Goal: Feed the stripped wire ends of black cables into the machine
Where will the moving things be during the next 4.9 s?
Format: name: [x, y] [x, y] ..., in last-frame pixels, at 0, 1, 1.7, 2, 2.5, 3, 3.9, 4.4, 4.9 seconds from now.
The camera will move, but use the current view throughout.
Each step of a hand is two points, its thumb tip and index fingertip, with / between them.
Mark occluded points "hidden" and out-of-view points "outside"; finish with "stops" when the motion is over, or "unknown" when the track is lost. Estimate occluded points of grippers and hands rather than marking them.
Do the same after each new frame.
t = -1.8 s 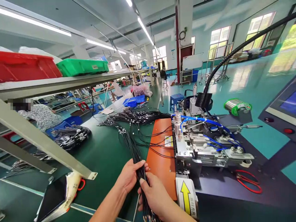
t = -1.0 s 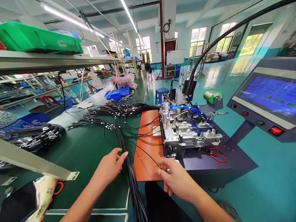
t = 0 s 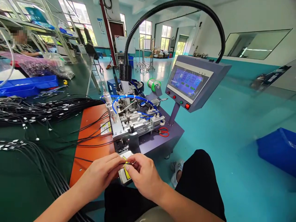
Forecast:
black cable with stripped end: [84, 160] [84, 160] [85, 163] [85, 165] [83, 164] [83, 165] [84, 165] [82, 166] [76, 171]
left hand: [122, 166]/[128, 166] [126, 155]/[128, 158] [125, 155]/[126, 161] [125, 154]/[127, 159] [124, 153]/[126, 159] [124, 153]/[125, 159] [124, 155]/[126, 159] [125, 155]/[126, 160] [120, 153]/[122, 158]
right hand: [129, 166]/[125, 163] [134, 153]/[134, 146] [130, 151]/[125, 146] [134, 149]/[135, 143] [133, 151]/[129, 146] [133, 153]/[128, 147] [127, 148]/[126, 153] [128, 149]/[128, 154] [132, 148]/[131, 151]

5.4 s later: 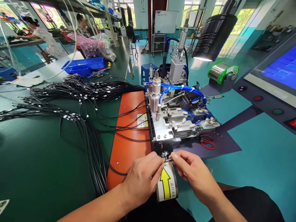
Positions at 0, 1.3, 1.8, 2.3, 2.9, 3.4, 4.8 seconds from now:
left hand: [162, 166]/[165, 168] [163, 165]/[164, 169] [154, 158]/[164, 156] [154, 157]/[162, 155] stops
right hand: [172, 153]/[173, 165] [171, 154]/[172, 163] [172, 149]/[171, 158] [171, 149]/[169, 156] [171, 150]/[169, 156] [171, 149]/[170, 156] [174, 156]/[170, 151]

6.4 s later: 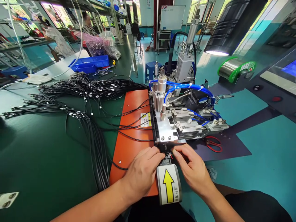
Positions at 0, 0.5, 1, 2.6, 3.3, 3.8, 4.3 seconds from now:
left hand: [159, 160]/[166, 159] [159, 160]/[166, 159] [159, 160]/[166, 159] [156, 161]/[162, 159] [153, 165]/[158, 164] [155, 165]/[158, 163] [156, 164]/[158, 164]

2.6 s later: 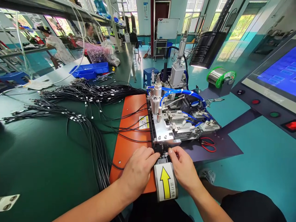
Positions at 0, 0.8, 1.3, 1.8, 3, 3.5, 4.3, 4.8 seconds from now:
black cable with stripped end: [117, 167] [118, 166] [117, 165] [116, 164] [126, 162] [137, 156] stops
black cable with stripped end: hidden hidden hidden hidden hidden hidden [144, 181] [159, 177]
black cable with stripped end: hidden hidden hidden hidden hidden hidden [143, 184] [161, 182]
left hand: [154, 160]/[159, 158] [151, 164]/[156, 163] [153, 163]/[156, 162] [154, 162]/[156, 163] [161, 177]/[165, 174] [161, 185]/[174, 177] [136, 173]/[142, 178] [156, 177]/[157, 180]

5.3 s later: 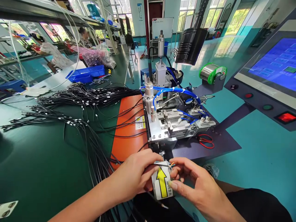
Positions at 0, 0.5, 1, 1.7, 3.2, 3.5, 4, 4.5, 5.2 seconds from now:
black cable with stripped end: [151, 195] [150, 200] [151, 202] hidden hidden hidden hidden hidden hidden
left hand: [158, 167]/[163, 167] [163, 170]/[168, 172] [163, 171]/[166, 177] [159, 165]/[162, 169] [159, 165]/[161, 171] [159, 165]/[161, 171] [151, 161]/[162, 156] stops
right hand: [171, 181]/[170, 163] [172, 174]/[172, 160] [170, 164]/[168, 170] [174, 164]/[171, 157] [170, 155]/[170, 162] [166, 155]/[167, 164] [166, 149]/[166, 156] stops

